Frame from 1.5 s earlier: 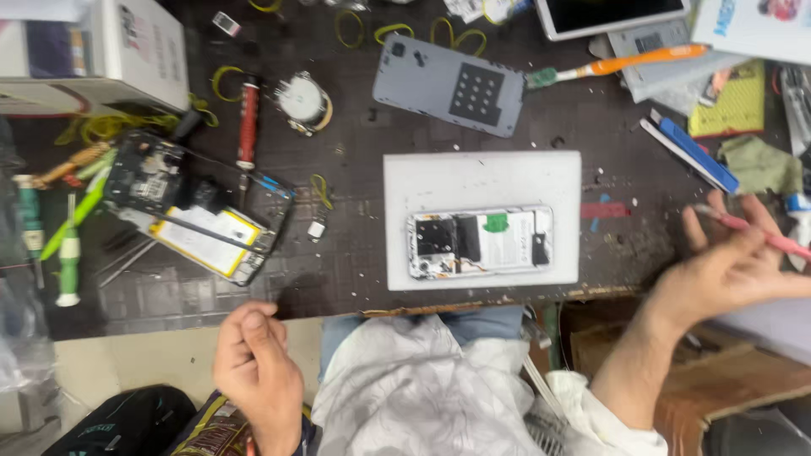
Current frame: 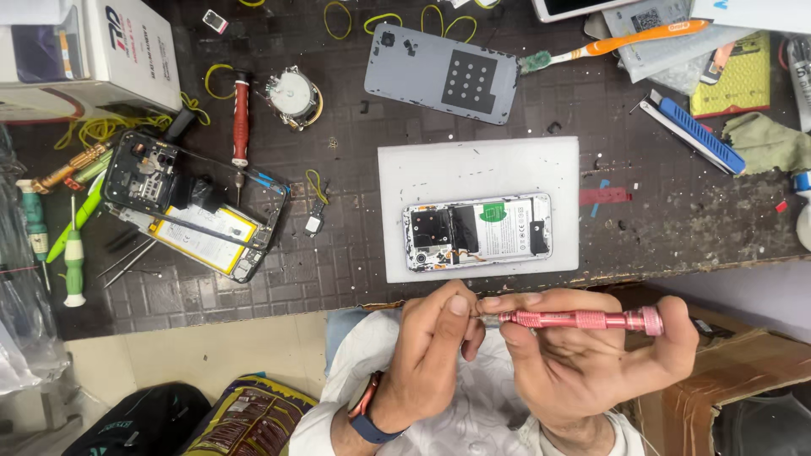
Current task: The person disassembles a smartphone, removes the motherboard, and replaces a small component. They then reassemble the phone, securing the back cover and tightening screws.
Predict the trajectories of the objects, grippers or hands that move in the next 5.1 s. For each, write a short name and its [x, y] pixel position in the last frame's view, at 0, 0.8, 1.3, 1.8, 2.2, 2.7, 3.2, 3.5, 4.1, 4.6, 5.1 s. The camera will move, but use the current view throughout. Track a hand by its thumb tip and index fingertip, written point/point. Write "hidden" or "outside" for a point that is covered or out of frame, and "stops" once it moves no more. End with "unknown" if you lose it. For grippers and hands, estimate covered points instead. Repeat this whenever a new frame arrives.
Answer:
pink precision screwdriver: [577, 320] [637, 246] [609, 230] [570, 233] [592, 226] [577, 226] [584, 225] [571, 224] [568, 224] [558, 225] [553, 224]
left hand: [457, 299]/[471, 331] [395, 254]/[415, 253] [392, 237]/[404, 241] [393, 238]/[405, 242] [402, 241]/[410, 246] [410, 240]/[416, 242] stops
right hand: [511, 313]/[665, 306] [593, 234]/[727, 266] [568, 229]/[672, 235] [561, 229]/[597, 219] [597, 242]/[621, 214] [594, 247]/[624, 226] [591, 244]/[630, 221] [588, 245]/[634, 225] [583, 240]/[595, 216] [586, 243]/[577, 217] [585, 248]/[570, 218]

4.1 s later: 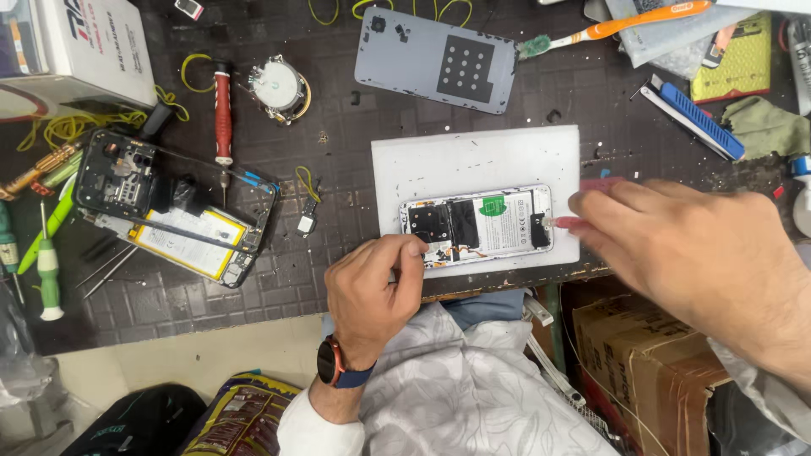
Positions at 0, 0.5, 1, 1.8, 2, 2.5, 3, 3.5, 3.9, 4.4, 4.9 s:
pink precision screwdriver: [570, 223] [559, 224] [555, 224] [582, 226] [605, 222] [632, 197] [623, 216] [631, 210] [539, 208] [508, 210] [514, 205]
left hand: [412, 242]/[416, 245] [411, 242]/[415, 245] [411, 241]/[415, 244] [412, 245]/[416, 245] [412, 242]/[416, 245] [411, 242]/[415, 244] [414, 240]/[418, 243] [411, 240]/[415, 241] [450, 259]/[430, 227] [443, 252]/[439, 236] [443, 249]/[434, 225]
right hand: [586, 239]/[597, 214] [589, 242]/[579, 216] [588, 248]/[572, 217] [592, 243]/[598, 222] [608, 240]/[608, 219] [600, 197]/[683, 164] [582, 217]/[667, 194] [592, 210]/[687, 179] [511, 218]/[584, 168] [478, 226]/[544, 164] [485, 213]/[557, 157]

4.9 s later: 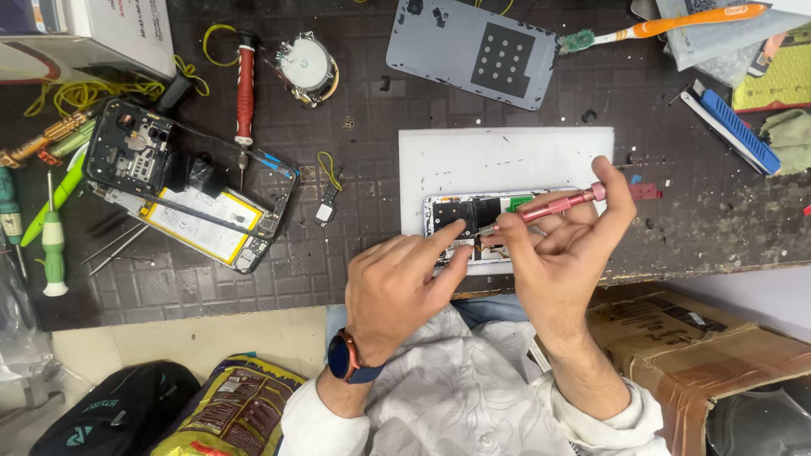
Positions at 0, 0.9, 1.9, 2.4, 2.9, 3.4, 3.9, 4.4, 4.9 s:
pink precision screwdriver: [542, 210] [523, 240] [489, 236] [482, 238] [479, 244] [472, 244] [474, 237] [572, 255] [596, 330]
left hand: [466, 251]/[458, 225] [464, 251]/[459, 226] [450, 252]/[455, 224] [437, 254]/[443, 226] [337, 275]/[329, 267] [283, 276]/[267, 268] [257, 274]/[247, 274] [365, 289]/[385, 287] [468, 298]/[490, 319]
right hand: [510, 216]/[594, 163] [488, 238]/[532, 215] [518, 254]/[549, 232] [504, 256]/[561, 233] [484, 256]/[524, 241] [482, 261]/[530, 244] [496, 251]/[495, 229] [526, 254]/[629, 214] [538, 326]/[707, 306]

